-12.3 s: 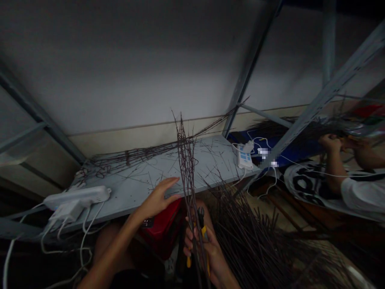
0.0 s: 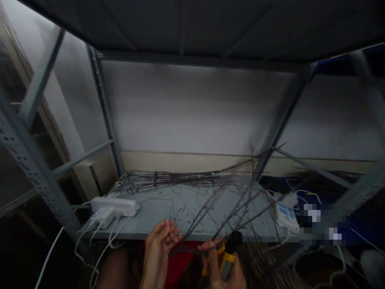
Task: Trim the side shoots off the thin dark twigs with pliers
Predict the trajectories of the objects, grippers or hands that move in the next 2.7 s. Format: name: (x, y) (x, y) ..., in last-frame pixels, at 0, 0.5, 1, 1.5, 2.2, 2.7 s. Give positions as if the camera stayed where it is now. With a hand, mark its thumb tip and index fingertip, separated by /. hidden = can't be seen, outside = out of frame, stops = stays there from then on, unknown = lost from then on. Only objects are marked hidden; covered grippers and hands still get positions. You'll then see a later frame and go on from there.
yellow-handled pliers: (228, 257) (227, 254) (226, 251) (225, 248) (212, 245) (208, 257)
bunch of thin dark twigs: (208, 229) (204, 230) (200, 230) (195, 231) (191, 232) (185, 228)
left hand: (173, 220)/(172, 222) (104, 163)/(108, 160) (146, 186)/(157, 174) (195, 213)/(195, 206) (203, 231)/(196, 227) (195, 225)/(191, 221)

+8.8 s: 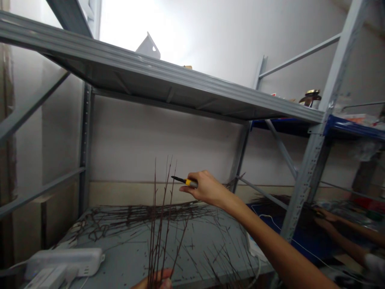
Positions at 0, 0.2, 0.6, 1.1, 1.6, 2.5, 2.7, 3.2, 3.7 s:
yellow-handled pliers: (188, 182) (184, 185) (182, 275) outside outside outside outside outside outside
bunch of thin dark twigs: hidden (156, 265) (145, 257) (170, 286) outside outside outside outside outside
right hand: (182, 189)/(188, 189) (184, 189)/(185, 191) (170, 276)/(172, 278) outside outside outside outside outside outside

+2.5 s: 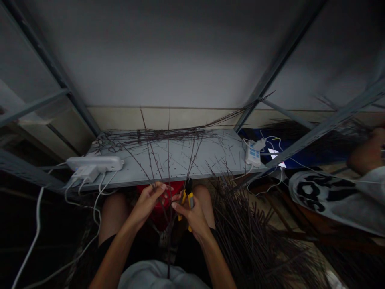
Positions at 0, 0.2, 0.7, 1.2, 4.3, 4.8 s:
yellow-handled pliers: (188, 197) (188, 197) (188, 196) (191, 194) (203, 113) (200, 114)
left hand: (165, 186)/(168, 190) (168, 192)/(168, 191) (175, 195)/(174, 190) (179, 195)/(179, 193) unknown
right hand: (174, 203)/(177, 197) (173, 203)/(177, 198) (177, 198)/(181, 197) (182, 202)/(189, 186) (192, 120)/(204, 122) (191, 119)/(202, 122)

